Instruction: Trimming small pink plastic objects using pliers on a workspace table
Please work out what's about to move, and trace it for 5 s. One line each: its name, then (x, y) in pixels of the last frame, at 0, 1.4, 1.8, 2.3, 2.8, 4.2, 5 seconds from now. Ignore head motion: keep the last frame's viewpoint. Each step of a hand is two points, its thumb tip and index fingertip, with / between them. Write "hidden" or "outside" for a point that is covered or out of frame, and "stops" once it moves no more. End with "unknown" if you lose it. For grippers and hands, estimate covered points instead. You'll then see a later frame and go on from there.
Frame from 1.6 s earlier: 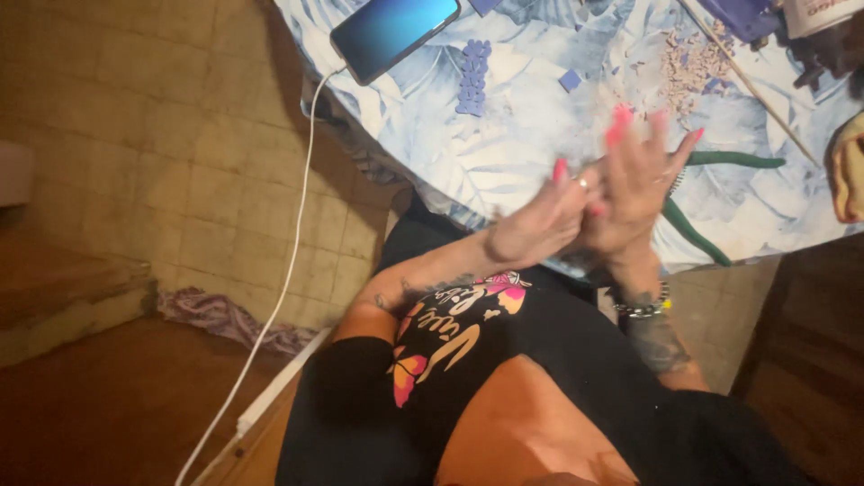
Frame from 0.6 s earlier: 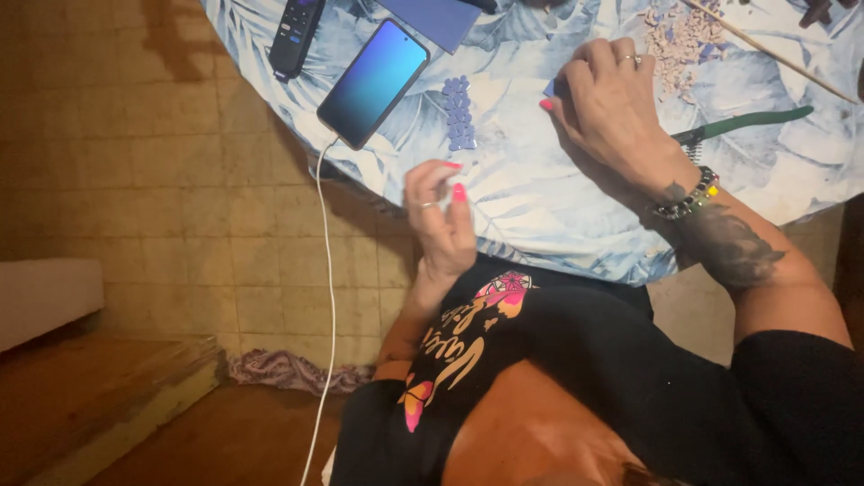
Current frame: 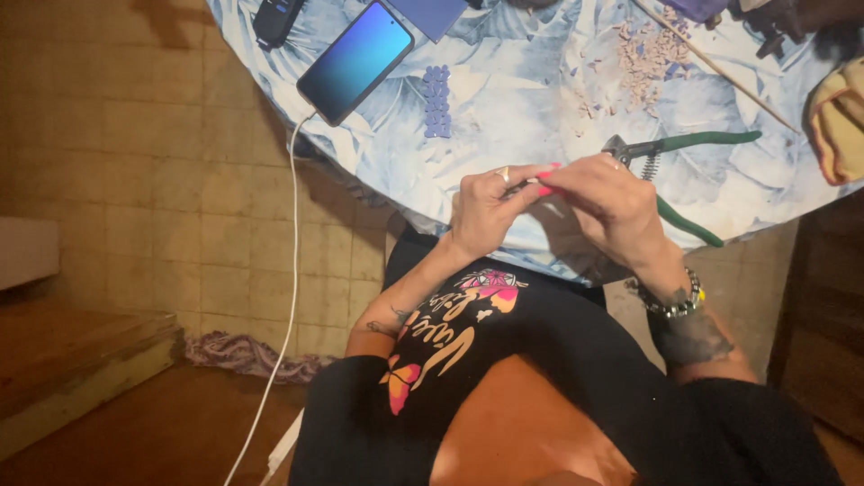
green-handled tile nippers: (664, 165) (664, 165) (664, 165) (664, 165) (699, 157) (425, 261) (405, 255)
yellow cloth: (840, 121) (840, 121) (840, 121) (840, 121) (840, 121) (729, 147) (628, 100)
small blue square tile: (543, 181) (521, 213) (518, 210) (513, 205) (605, 235) hidden hidden
left hand: (545, 187)/(548, 168) (526, 220)/(534, 217) (526, 220)/(534, 216) (523, 215)/(531, 209) (606, 240)/(601, 257) (482, 216)/(460, 229) (458, 204)/(428, 215)
right hand: (557, 188)/(544, 182) (453, 117)/(438, 102) (462, 108)/(441, 84) (557, 125)/(547, 92) (688, 189)/(721, 198) (718, 205)/(722, 196) (631, 137)/(617, 102)

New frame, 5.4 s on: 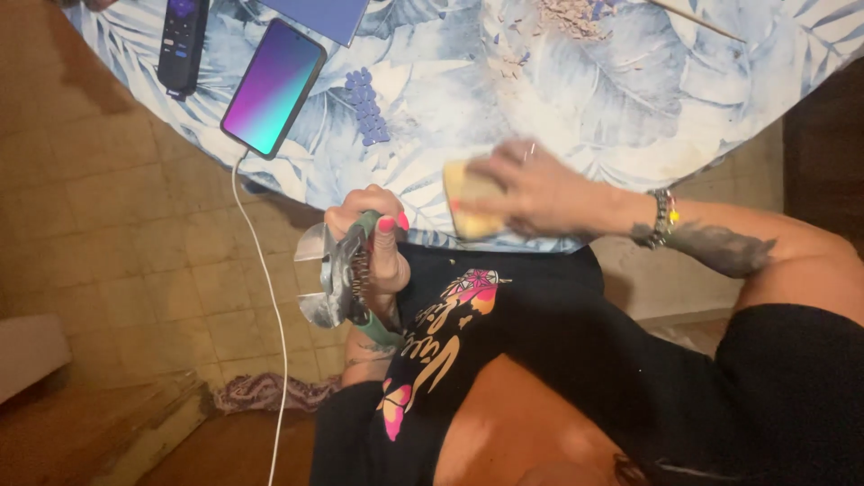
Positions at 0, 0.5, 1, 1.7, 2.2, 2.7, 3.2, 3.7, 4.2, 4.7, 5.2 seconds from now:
green-handled tile nippers: (346, 274) (320, 260) (316, 239) (323, 229) (337, 254) (369, 264) (433, 243) (459, 241) (585, 150) (663, 104) (594, 126)
yellow cloth: (475, 197) (457, 31) (488, 11) (478, 4) outside (471, 168) (488, 87) (506, 80) outside (824, 10) (824, 10)
small blue square tile: hidden hidden hidden hidden hidden (354, 240) (395, 225) (416, 218) (484, 170) (566, 143) (528, 155)
pile of pink and blue chips: (564, 19) (564, 19) outside outside (590, 1) (571, 5) stops
left hand: (389, 213)/(396, 242) (365, 201)/(366, 230) (366, 194)/(335, 205) (365, 186)/(353, 201) (372, 205)/(360, 218) (388, 203)/(378, 221) (418, 208)/(412, 216) (447, 197)/(428, 217) (502, 153)/(491, 175) (599, 138)/(573, 149) (551, 166)/(539, 153)
right hand: (496, 203)/(451, 198) (462, 62)/(440, 15) (454, 33)/outside (455, 38)/outside (462, 4)/outside (480, 189)/(451, 154) (494, 126)/(468, 85) (492, 112)/(490, 61) (782, 29)/outside (604, 147)/(586, 120) (580, 158)/(567, 103)

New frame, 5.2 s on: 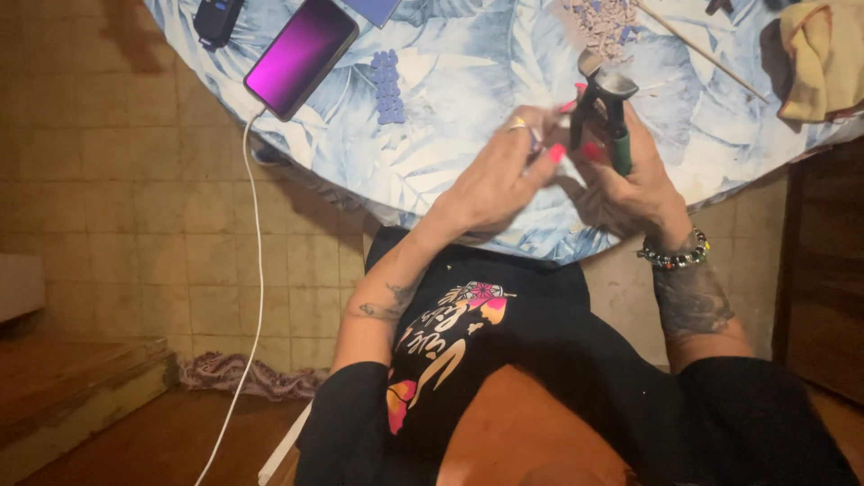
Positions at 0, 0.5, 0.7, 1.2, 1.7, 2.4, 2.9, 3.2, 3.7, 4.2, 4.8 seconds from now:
green-handled tile nippers: (603, 111) (665, 18) outside outside (613, 15) (596, 30) (597, 28) (597, 29) (601, 26) (638, 16) (636, 27)
small blue square tile: (536, 139) (526, 81) (541, 65) (549, 45) (514, 3) (524, 9) (512, 6) (519, 9) (516, 9) (568, 6) (589, 6)
left hand: (557, 149)/(547, 142) (542, 109)/(548, 73) (552, 100)/(562, 58) (550, 68)/(572, 32) (513, 6)/outside (515, 8)/outside (507, 5)/outside (515, 12)/outside (520, 20)/outside (573, 14)/(569, 3) (587, 7)/outside
right hand: (585, 153)/(581, 95) (623, 46)/(612, 48) (628, 6)/(624, 12) (630, 9)/(626, 11) (635, 42)/(632, 28) (614, 54)/(615, 18) (629, 59)/(622, 15) (629, 56)/(620, 15) (631, 54)/(630, 16) (663, 50)/(675, 10) (680, 56)/(683, 24)

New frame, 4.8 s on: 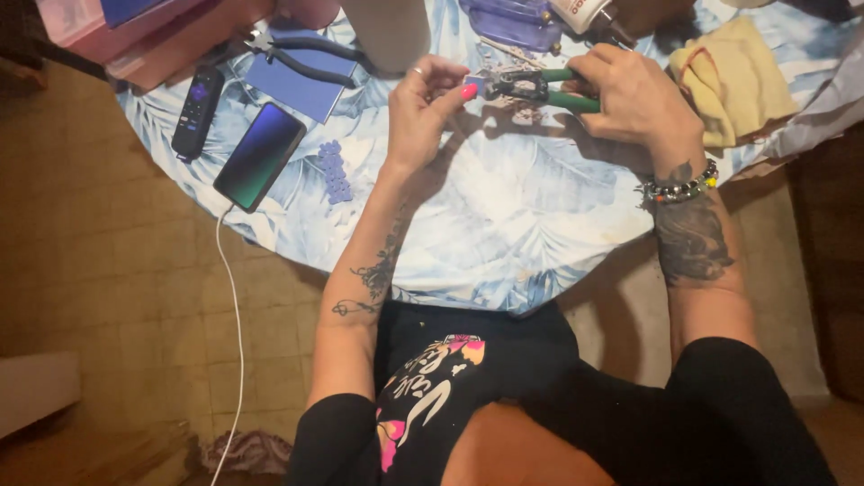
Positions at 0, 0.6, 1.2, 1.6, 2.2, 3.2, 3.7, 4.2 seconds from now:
left hand: (474, 86)/(464, 75) (473, 91)/(475, 78) (476, 94)/(479, 84) (475, 92)/(474, 80) (476, 92)/(474, 84) (470, 90)/(471, 80) (464, 87)/(466, 68) (463, 94)/(468, 58)
right hand: (585, 106)/(580, 79) (575, 107)/(584, 89) (569, 107)/(590, 95) (582, 108)/(587, 90) (577, 105)/(576, 85) stops

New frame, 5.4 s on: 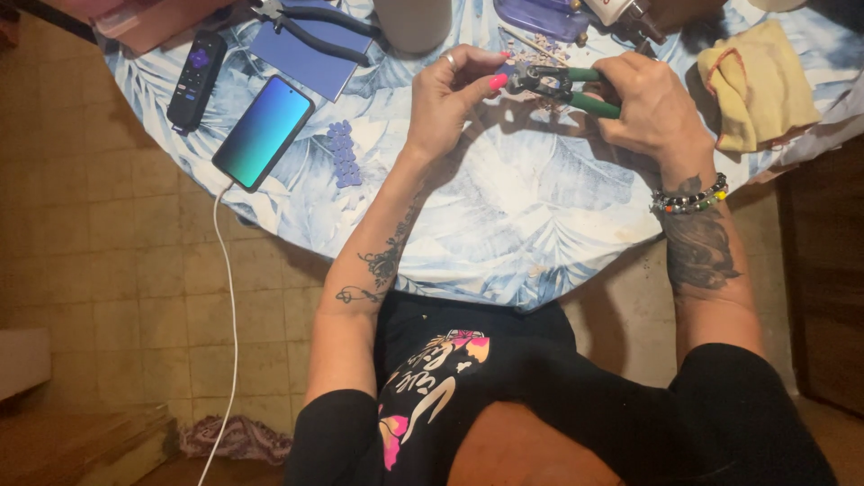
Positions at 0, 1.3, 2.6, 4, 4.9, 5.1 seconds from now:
small blue square tile: (505, 74) (505, 76) (505, 80) (503, 82) (499, 91) (498, 92)
left hand: (504, 78)/(502, 62) (496, 71)/(483, 98) (497, 77)/(483, 102) (496, 78)/(487, 103) (494, 88)/(473, 109) (494, 89)/(473, 110)
right hand: (600, 101)/(599, 81) (594, 97)/(608, 89) (585, 103)/(602, 92) (585, 102)/(606, 101) (583, 111)/(591, 102) (584, 110)/(582, 91)

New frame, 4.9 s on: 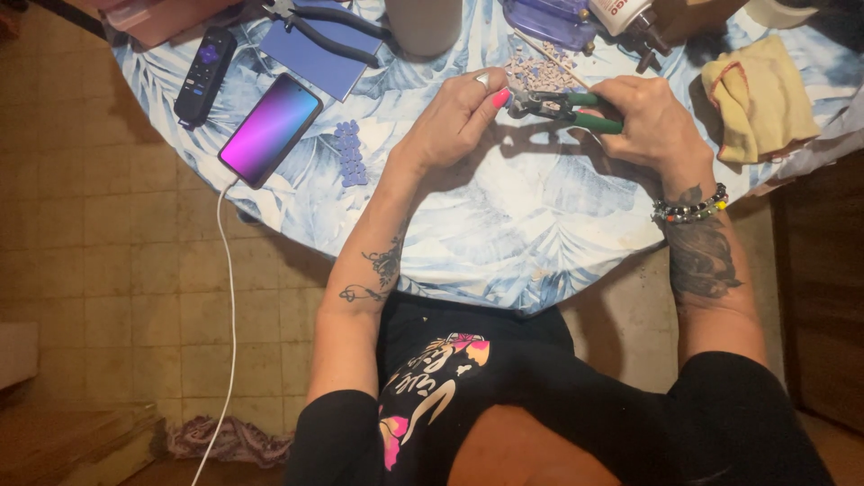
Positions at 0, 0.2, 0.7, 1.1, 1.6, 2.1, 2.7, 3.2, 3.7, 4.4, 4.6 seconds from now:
right hand: (588, 118)/(597, 110) (590, 118)/(588, 98) (589, 117)/(593, 108) (594, 111)/(593, 97) (591, 107)/(599, 102) (592, 115)/(585, 94) (589, 112)/(587, 95) (588, 114)/(593, 105) (591, 116)/(588, 97) stops

